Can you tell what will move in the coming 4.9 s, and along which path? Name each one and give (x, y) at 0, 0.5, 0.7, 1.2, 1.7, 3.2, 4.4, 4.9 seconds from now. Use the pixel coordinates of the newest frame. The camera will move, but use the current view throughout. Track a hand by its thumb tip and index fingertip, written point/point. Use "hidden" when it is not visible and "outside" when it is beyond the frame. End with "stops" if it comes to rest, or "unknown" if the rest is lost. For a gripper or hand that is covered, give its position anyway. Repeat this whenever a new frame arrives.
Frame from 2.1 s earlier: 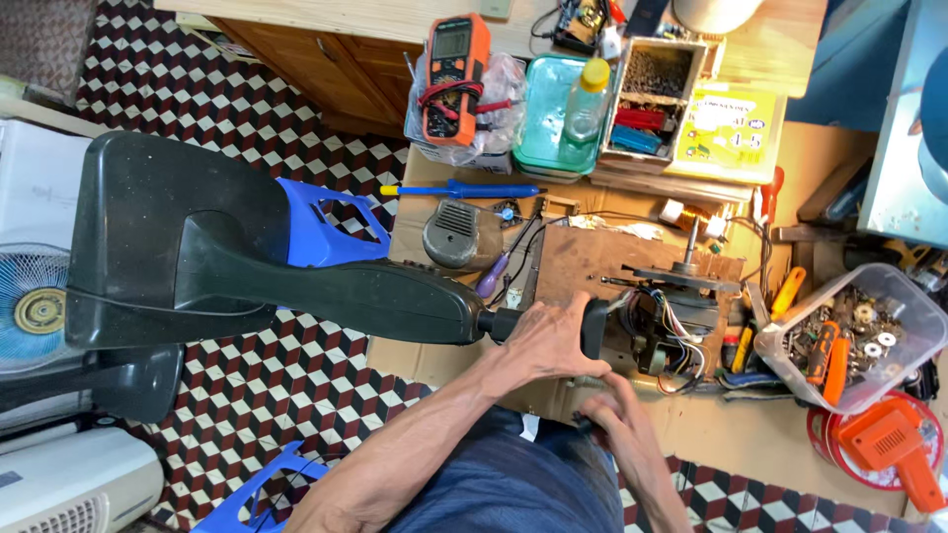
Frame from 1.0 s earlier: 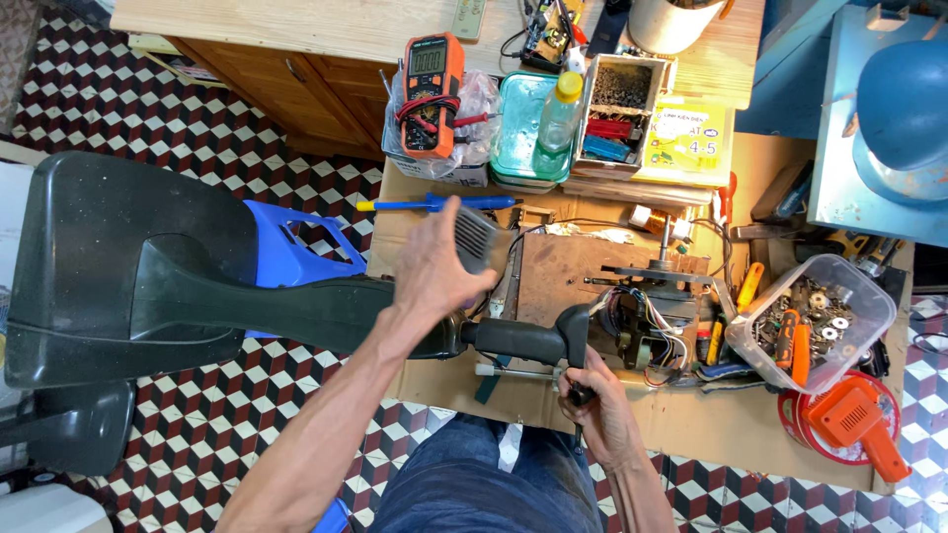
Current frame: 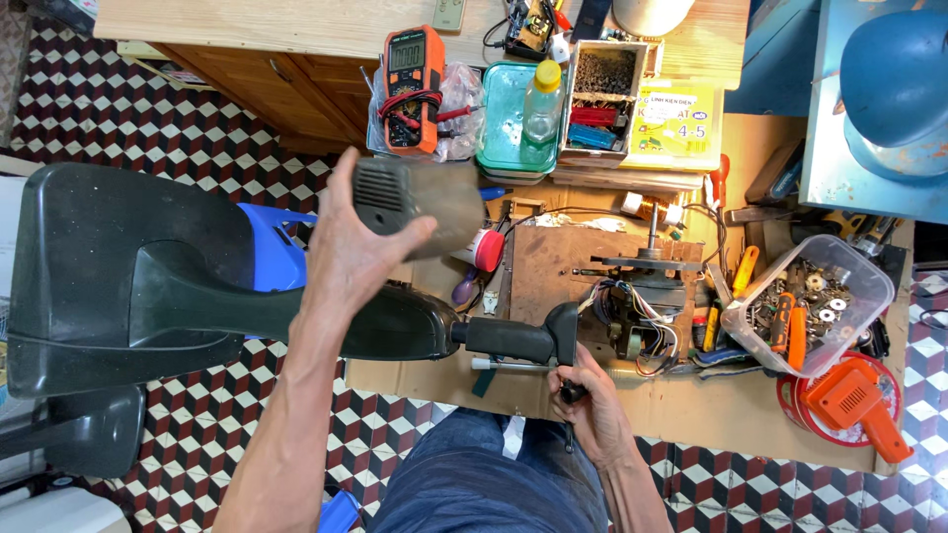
dark green fan stand with base: (207, 303) (204, 301) (201, 297) (227, 295) (235, 279) (231, 293) (246, 307) (233, 309)
grey vented motor cover: (415, 204) (393, 221) (403, 235) (415, 241) stops
white plastic jar with red stripe: (471, 246) (471, 246) (471, 246) (475, 239) (502, 240) (542, 285) (550, 305) hidden
pink-red jar lid: (489, 250) (489, 250) (489, 250) (501, 249) (510, 238) (546, 293) (553, 313) (553, 313)
small black fan part with link arm: (570, 392) (567, 392) (566, 382) (585, 382) (584, 378) (576, 360) (545, 381) (594, 431)
left hand: (429, 228)/(343, 150) (414, 240)/(351, 176) (419, 249)/(366, 187) (461, 255)/(452, 208) (496, 271)/(498, 223) (524, 338)/(544, 280) (523, 340)/(545, 293) (537, 355)/(547, 284)
right hand: (567, 370)/(555, 334) (565, 371)/(554, 336) (563, 360)/(551, 328) (585, 360)/(572, 328) (583, 356)/(571, 323) (569, 337)/(566, 304) (544, 358)/(548, 348) (602, 398)/(594, 384)

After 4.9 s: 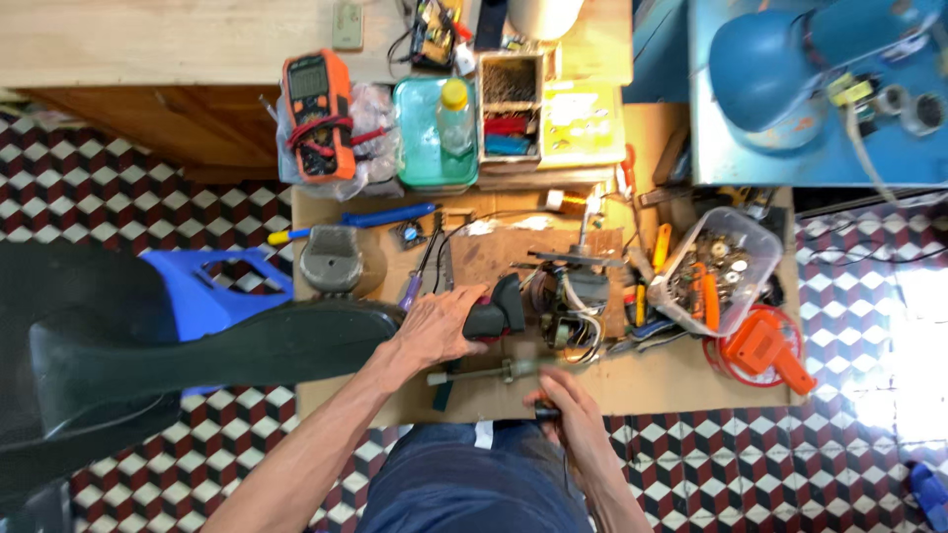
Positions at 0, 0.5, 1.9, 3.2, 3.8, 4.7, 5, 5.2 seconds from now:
dark green fan stand with base: (141, 370) (189, 386) (139, 438) (114, 403) (109, 402) (130, 393) (126, 392) (221, 347)
grey vented motor cover: (341, 261) (341, 261) (341, 261) (425, 255) (489, 270) (490, 326) stops
pink-red jar lid: (483, 301) (483, 301) (483, 301) (483, 301) (483, 301) (483, 301) (483, 301) (503, 391)
small black fan part with link arm: (547, 413) (697, 317) (547, 386) (514, 365) (509, 366) (515, 355) (517, 351) (576, 378)
left hand: (482, 352)/(481, 281) (667, 350)/(642, 287) (427, 357)/(415, 345) (452, 284)/(387, 221) (483, 278)/(454, 257) (449, 296)/(449, 285) (477, 384)/(465, 397) (508, 376)/(468, 343)
right hand: (549, 381)/(541, 368) (729, 310)/(720, 272) (521, 347)/(537, 331) (505, 327)/(515, 317) (500, 326)/(512, 319) (491, 302)/(509, 293) (510, 312)/(518, 302) (582, 337)/(573, 330)

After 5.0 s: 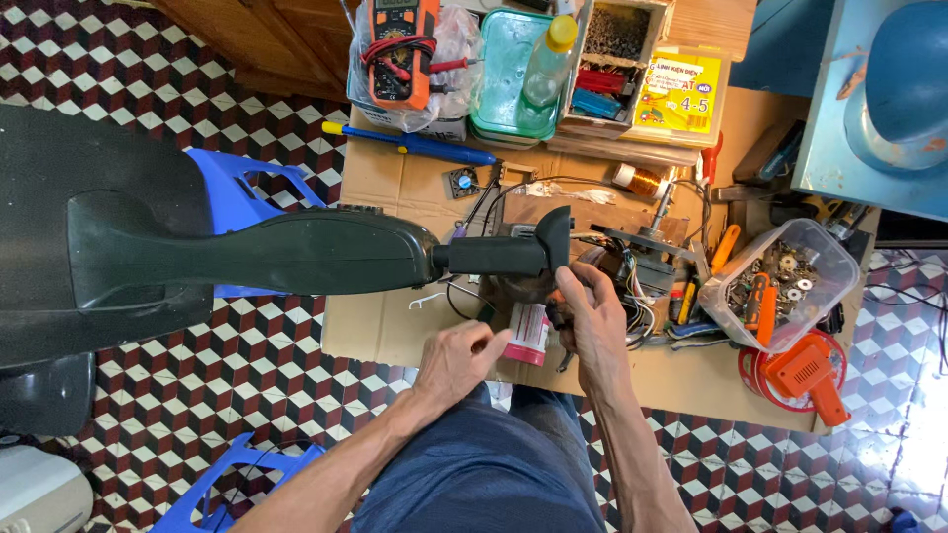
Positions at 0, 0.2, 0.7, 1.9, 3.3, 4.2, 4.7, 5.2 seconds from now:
dark green fan stand with base: (163, 258) (340, 244) stops
white plastic jar with red stripe: (529, 326) (525, 324) (520, 328) (803, 274) (801, 239) (773, 231) (794, 250) (804, 230)
pink-red jar lid: (523, 354) (527, 352) (521, 364) (794, 313) (772, 268) outside stops
small black fan part with link arm: (560, 315) (614, 356) (799, 327) hidden hidden hidden hidden hidden
left hand: (507, 339)/(489, 349) (533, 339)/(496, 297) (535, 342)/(498, 320) (794, 280)/(795, 281) (735, 197)/(765, 212) (703, 206)/(754, 212) (721, 187)/(756, 195) (726, 185)/(769, 199)
right hand: (567, 273)/(570, 266) (635, 317)/(620, 308) (817, 308)/(814, 291) (774, 274)/(762, 263) (846, 301)/(882, 232) (793, 262)/(834, 202) (792, 288)/(811, 222) (833, 234)/(833, 213)

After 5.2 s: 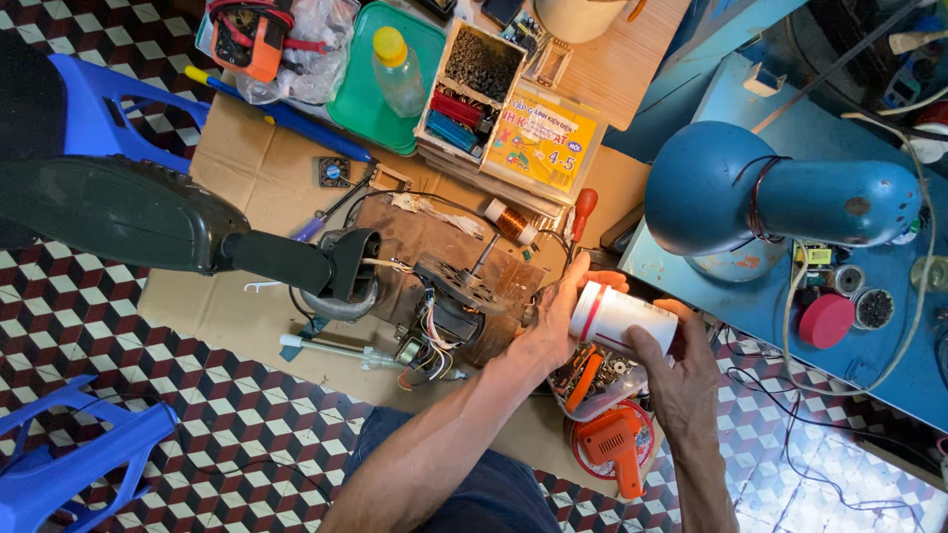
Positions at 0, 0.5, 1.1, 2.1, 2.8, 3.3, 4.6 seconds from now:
white plastic jar with red stripe: (622, 320) (623, 336) (626, 343) (627, 350) (625, 346) (628, 349) (620, 349)
handful of metal bushings and washers: (591, 300) (585, 297) (582, 304) (571, 297) (578, 304) (580, 302) (566, 294)
left hand: (578, 255)/(617, 279) (562, 250)/(608, 254) (568, 253)/(597, 275) (565, 254)/(601, 258) (568, 258)/(606, 264) (574, 259)/(608, 267) (559, 251)/(583, 262)
right hand: (635, 332)/(653, 311) (653, 344)/(647, 326) (639, 366)/(666, 340) (651, 375)/(662, 352) (651, 373)/(667, 350) (659, 376)/(668, 351) (636, 384)/(648, 353)

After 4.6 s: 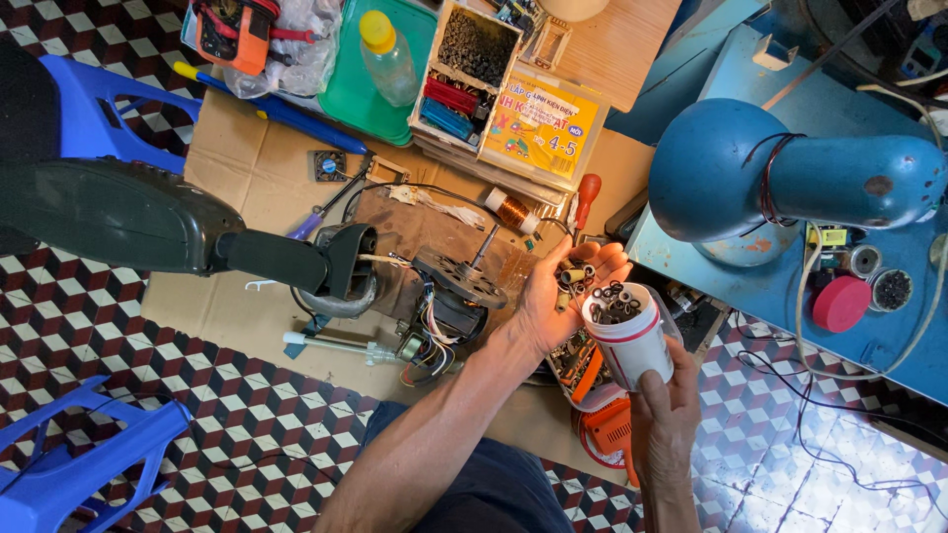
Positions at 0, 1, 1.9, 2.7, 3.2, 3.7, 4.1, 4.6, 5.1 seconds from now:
white plastic jar with red stripe: (630, 336) (601, 382) (615, 380) (614, 376) (615, 379) (616, 381) (609, 375) (605, 385) (600, 380)
handful of metal bushings and washers: (572, 280) (569, 322) (569, 333) (571, 328) (567, 323) (565, 321) (562, 322) (558, 326) (549, 324)
left hand: (564, 235)/(589, 246) (569, 280)/(586, 299) (581, 296)/(609, 316) (579, 288)/(609, 308) (571, 282)/(602, 299) (567, 282)/(599, 298) (565, 281)/(597, 296) (562, 283)/(598, 297) (555, 278)/(589, 295)
right hand: (647, 373)/(659, 339) (580, 415)/(623, 362) (603, 407)/(632, 360) (601, 401)/(636, 354) (600, 408)/(637, 356) (600, 409)/(638, 359) (583, 407)/(630, 354) (580, 408)/(628, 357) (576, 403)/(620, 355)

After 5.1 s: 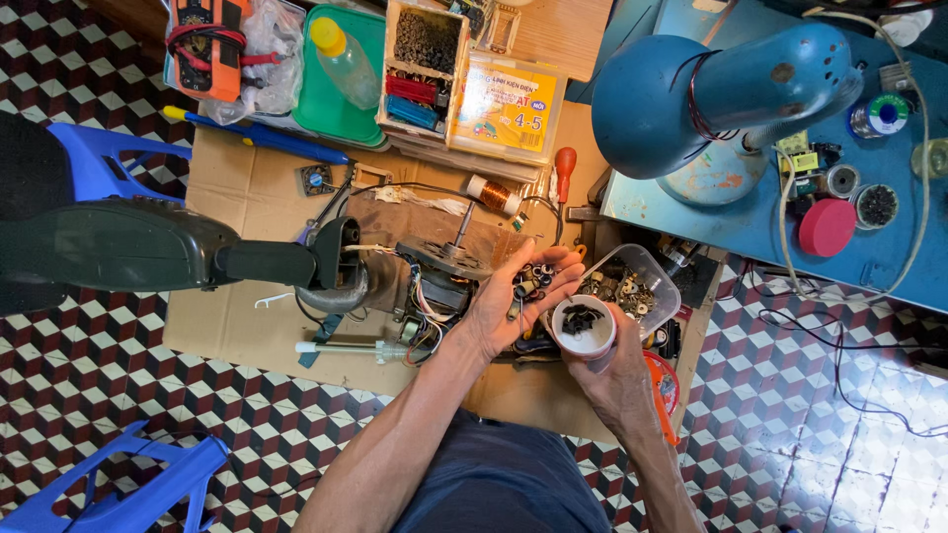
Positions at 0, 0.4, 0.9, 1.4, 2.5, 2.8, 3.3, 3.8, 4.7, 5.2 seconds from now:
white plastic jar with red stripe: (585, 332) (632, 337) (648, 302) (657, 286) stops
handful of metal bushings and washers: (529, 284) (530, 289) (545, 286) (558, 295) stops
left hand: (527, 239)/(563, 251) (529, 244)/(562, 258) (540, 245)/(573, 248) (553, 251)/(592, 256) stops
right hand: (566, 358)/(602, 305) (589, 351)/(642, 320) (615, 309)/(685, 287) (595, 320)/(608, 301) (583, 302)/(587, 283) (574, 296)/(577, 274) (572, 300)/(577, 283) (572, 297)/(578, 285) (586, 293)/(593, 281) (574, 299)/(579, 287)

